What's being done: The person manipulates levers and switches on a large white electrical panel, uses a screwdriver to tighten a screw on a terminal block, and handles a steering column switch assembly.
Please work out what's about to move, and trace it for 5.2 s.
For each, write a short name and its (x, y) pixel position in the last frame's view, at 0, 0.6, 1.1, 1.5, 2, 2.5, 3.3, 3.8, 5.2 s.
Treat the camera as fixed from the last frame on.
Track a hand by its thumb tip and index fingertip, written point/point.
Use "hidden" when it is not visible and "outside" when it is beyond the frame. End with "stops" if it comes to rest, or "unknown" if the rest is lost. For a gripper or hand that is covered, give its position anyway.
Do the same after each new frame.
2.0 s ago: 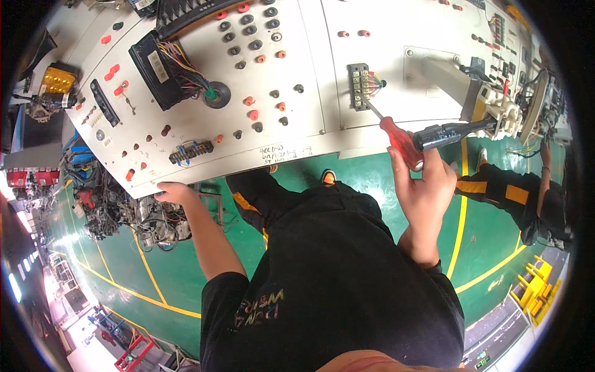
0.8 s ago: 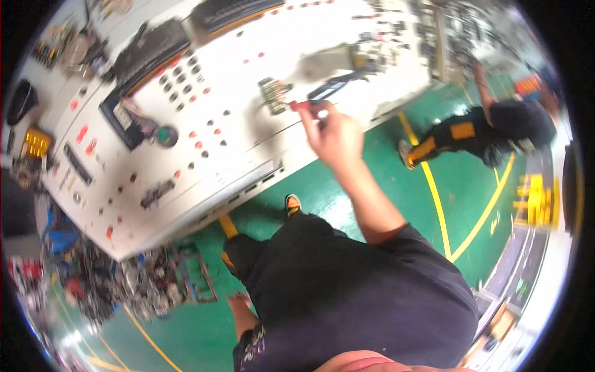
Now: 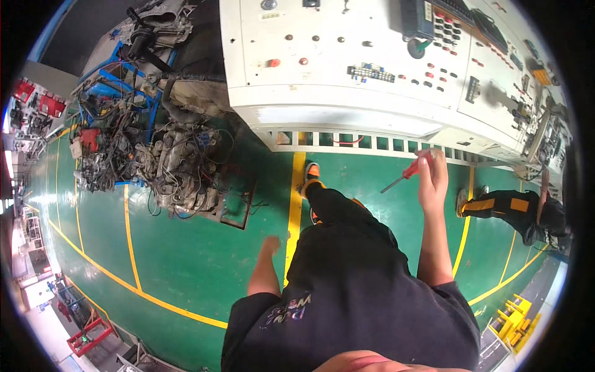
red-handled screwdriver: (408, 172) (315, 58) (361, 122) (380, 178) (389, 217) (387, 218) hidden hidden hidden
left hand: (280, 244)/(278, 242) (225, 258)/(230, 257) (229, 203)/(227, 203) (274, 78)/(267, 74) (268, 68)/(259, 79) (267, 70)/(262, 87) (276, 69)/(268, 83) (278, 72)/(271, 79) (281, 79)/(276, 85)
right hand: (425, 159)/(421, 157) (304, 58)/(319, 64) (349, 123)/(359, 132) (349, 258)/(347, 270) (388, 201)/(386, 209) (385, 208)/(385, 215) (372, 193)/(374, 199) (379, 201)/(379, 208) (377, 192)/(377, 199)

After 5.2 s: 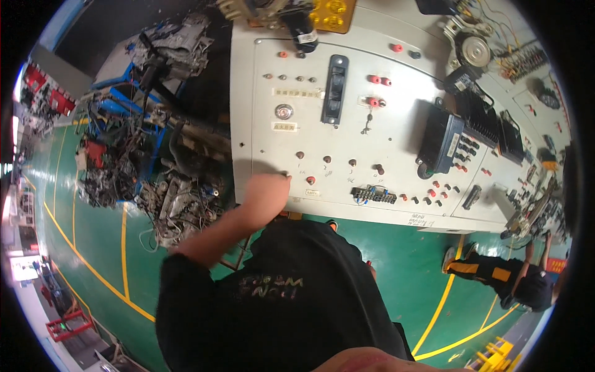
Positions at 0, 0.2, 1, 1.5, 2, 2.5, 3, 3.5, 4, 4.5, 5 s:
red-handled screwdriver: hidden hidden (357, 267) (364, 267) (376, 272) (368, 271) (377, 272) (354, 311) (309, 345) (327, 354) (372, 349)
red rotary knob: (287, 177) (282, 177) (280, 176) (267, 177) (262, 175) (267, 177) (273, 178) hidden hidden hidden hidden
left hand: (286, 186)/(281, 191) (285, 181)/(276, 190) (282, 179)/(272, 186) (276, 178)/(262, 187) (257, 167)/(266, 181) (262, 169)/(265, 186) (271, 169)/(273, 193) (270, 168)/(267, 177) (300, 178)/(307, 189) (498, 234)/(499, 208) (500, 220)/(507, 205)
right hand: (363, 264)/(362, 269) (352, 268)/(353, 271) (354, 264)/(355, 267) (360, 263)/(359, 266) (377, 260)/(376, 264) (367, 265)/(366, 268) (379, 262)/(378, 266) (351, 306)/(348, 310) (310, 342)/(307, 343) (328, 350)/(324, 351) (346, 358)/(343, 360)

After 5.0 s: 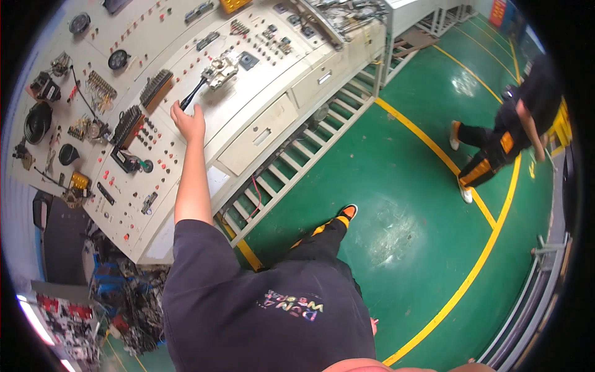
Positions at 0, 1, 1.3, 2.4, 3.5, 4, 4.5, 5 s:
red-handled screwdriver: (384, 284) (441, 184) (456, 167) hidden hidden (441, 43) (461, 62) hidden
black switch stalk on white housing: (191, 97) (170, 121) hidden hidden hidden hidden hidden hidden
left hand: (195, 104)/(176, 101) (157, 121)/(157, 125) (301, 167)/(295, 168) (403, 70)/(402, 73) (391, 1)/(390, 2) outside/(390, 2) outside outside
right hand: (373, 316)/(371, 320) (436, 181)/(438, 184) (452, 160)/(453, 163) (470, 94)/(473, 95) (460, 64)/(461, 64) (439, 42)/(442, 45) (459, 60)/(460, 63) (467, 62)/(467, 64)

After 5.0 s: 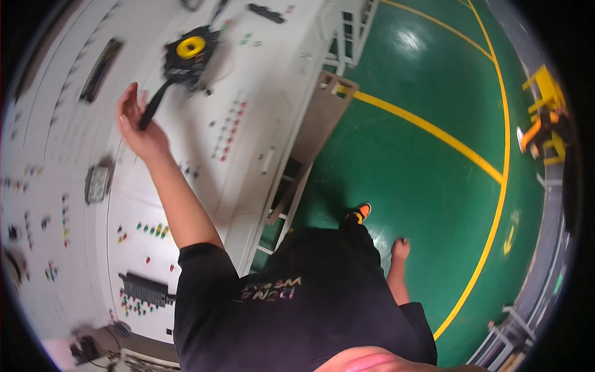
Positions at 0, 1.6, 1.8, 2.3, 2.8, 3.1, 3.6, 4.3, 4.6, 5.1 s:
red-handled screwdriver: hidden (454, 109) (458, 103) (425, 76) (407, 60) (431, 67) (450, 36) hidden hidden hidden
black stalk of yellow-ringed column switch: (153, 105) (200, 27) (192, 33) outside outside outside outside hidden hidden hidden
left hand: (120, 119)/(128, 95) (127, 186)/(128, 205) (129, 206)/(128, 220) (118, 201)/(116, 204) (144, 220)/(129, 226) (205, 188)/(200, 198) (362, 94)/(359, 98) unknown
right hand: (397, 240)/(398, 240) (450, 103)/(451, 105) (453, 98)/(454, 100) (418, 70)/(420, 73) (400, 56)/(401, 58) (426, 63)/(427, 65) (447, 33)/(444, 31) (461, 74)/(461, 76) (457, 53)/(456, 54) (456, 27)/(455, 28)

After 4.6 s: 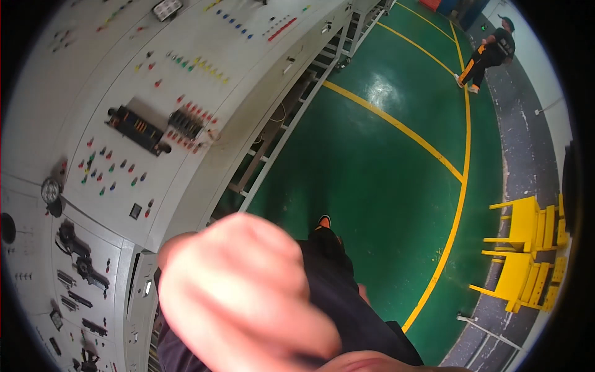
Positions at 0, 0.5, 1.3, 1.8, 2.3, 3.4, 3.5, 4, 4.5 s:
left hand: (308, 338)/(346, 353) (483, 123)/(487, 118) outside outside outside outside outside outside outside
right hand: (355, 282)/(352, 282) (396, 218)/(395, 217) (400, 175)/(404, 176) (421, 115)/(424, 117) (403, 96)/(405, 97) (381, 65)/(382, 67) (378, 66)/(379, 67) (401, 85)/(403, 87) (378, 62)/(379, 64)

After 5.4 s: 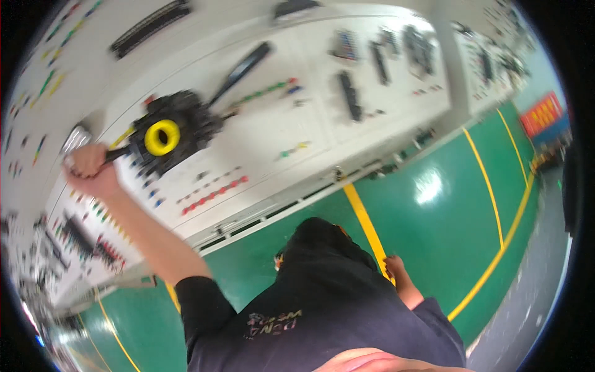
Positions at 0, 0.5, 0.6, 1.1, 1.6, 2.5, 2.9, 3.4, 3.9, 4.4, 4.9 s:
red-handled screwdriver: (390, 270) hidden hidden hidden (381, 275) (387, 267) (386, 259) (387, 262) (384, 249) (392, 273) (394, 259)
black stalk of yellow-ringed column switch: (103, 158) (106, 175) (106, 172) (105, 171) (102, 173) (101, 172) (104, 170) (113, 160) (118, 162) (94, 154) hidden
left hand: (64, 164)/(79, 175) (92, 189)/(90, 172) (90, 182)/(93, 169) (79, 182)/(88, 171) (79, 195)/(80, 181) (86, 156)/(88, 178) (90, 166)/(91, 173) (104, 145)/(98, 170) (111, 146)/(106, 168) (94, 137)/(91, 137) (87, 170)/(86, 179)
right hand: (385, 261)/(386, 263) (383, 258)/(385, 261) (382, 258)/(384, 261) (384, 264)/(385, 270) (378, 271)/(379, 275) (381, 260)/(383, 265) (382, 253)/(383, 256) (381, 256)/(382, 260) (376, 244)/(378, 246) (385, 268)/(386, 271) (389, 252)/(390, 258)

